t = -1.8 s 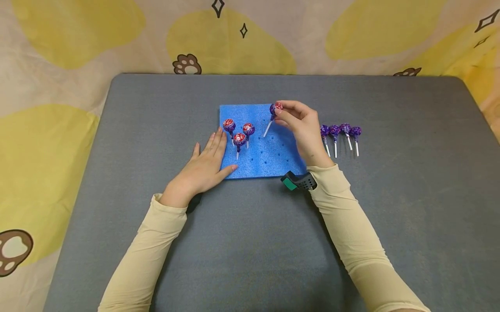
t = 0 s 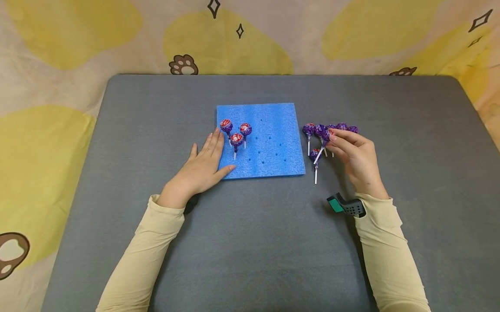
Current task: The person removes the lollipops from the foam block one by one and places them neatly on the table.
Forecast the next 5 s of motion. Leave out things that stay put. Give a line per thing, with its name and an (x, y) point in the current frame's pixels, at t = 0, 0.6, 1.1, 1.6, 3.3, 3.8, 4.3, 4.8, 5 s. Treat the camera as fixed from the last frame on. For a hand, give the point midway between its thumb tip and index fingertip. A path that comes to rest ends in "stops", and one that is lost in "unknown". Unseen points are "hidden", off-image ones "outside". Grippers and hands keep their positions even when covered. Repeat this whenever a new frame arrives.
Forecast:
purple wrapped lollipop: (323, 143) (330, 156) (329, 157) (328, 159) (325, 165) stops
right hand: (328, 134) (332, 146) (330, 147) (328, 149) (332, 151) (330, 148) (300, 140) (267, 132) (258, 130)

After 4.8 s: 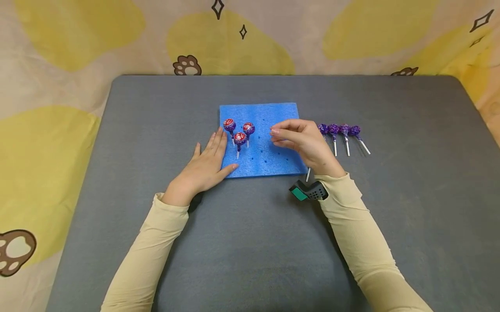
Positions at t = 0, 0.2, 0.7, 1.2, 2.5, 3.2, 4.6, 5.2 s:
purple wrapped lollipop: (248, 133) (248, 133) (248, 133) (248, 133) (259, 126) (278, 135) (340, 154) (337, 157)
right hand: (270, 131) (261, 129) (252, 128) (246, 128) (261, 117) (280, 125) (343, 144) (339, 147)

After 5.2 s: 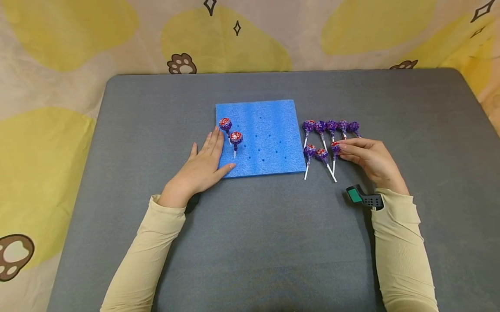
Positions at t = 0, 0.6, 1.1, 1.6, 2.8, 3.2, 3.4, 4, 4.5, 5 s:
right hand: (337, 144) (336, 147) (338, 144) (335, 141) (240, 134) (237, 134) stops

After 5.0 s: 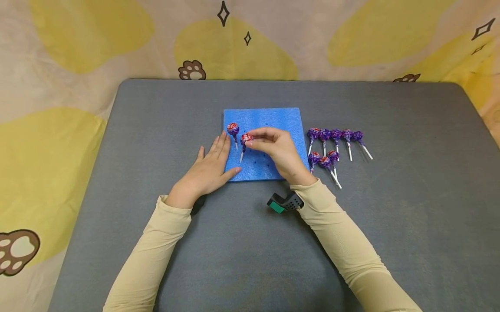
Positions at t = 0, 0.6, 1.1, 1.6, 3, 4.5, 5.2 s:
purple wrapped lollipop: (245, 145) (254, 145) (269, 149) (294, 153) (346, 160) (344, 164) (344, 165)
right hand: (244, 138) (254, 138) (269, 142) (297, 147) (349, 150) (343, 153) (350, 150)

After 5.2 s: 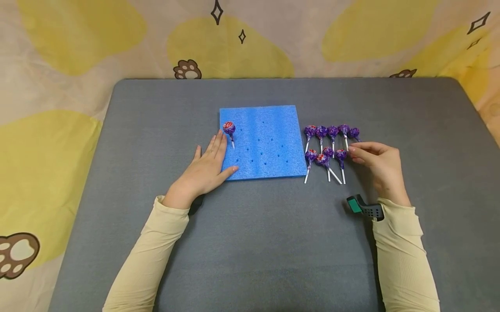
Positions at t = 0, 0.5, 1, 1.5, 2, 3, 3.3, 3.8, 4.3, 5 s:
purple wrapped lollipop: (230, 132) (230, 132) (230, 132) (230, 132) (230, 131) (232, 130) (237, 129) (251, 131) (274, 136) (310, 140)
right hand: (347, 147) (310, 144) (260, 140) (240, 132) (229, 125) (230, 123) (236, 121) (250, 123) (275, 129) (314, 133)

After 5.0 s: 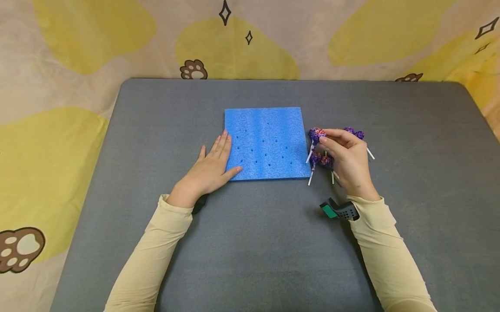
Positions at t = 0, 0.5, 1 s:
purple wrapped lollipop: (315, 142) (346, 151) hidden
right hand: (319, 135) (350, 143) unknown

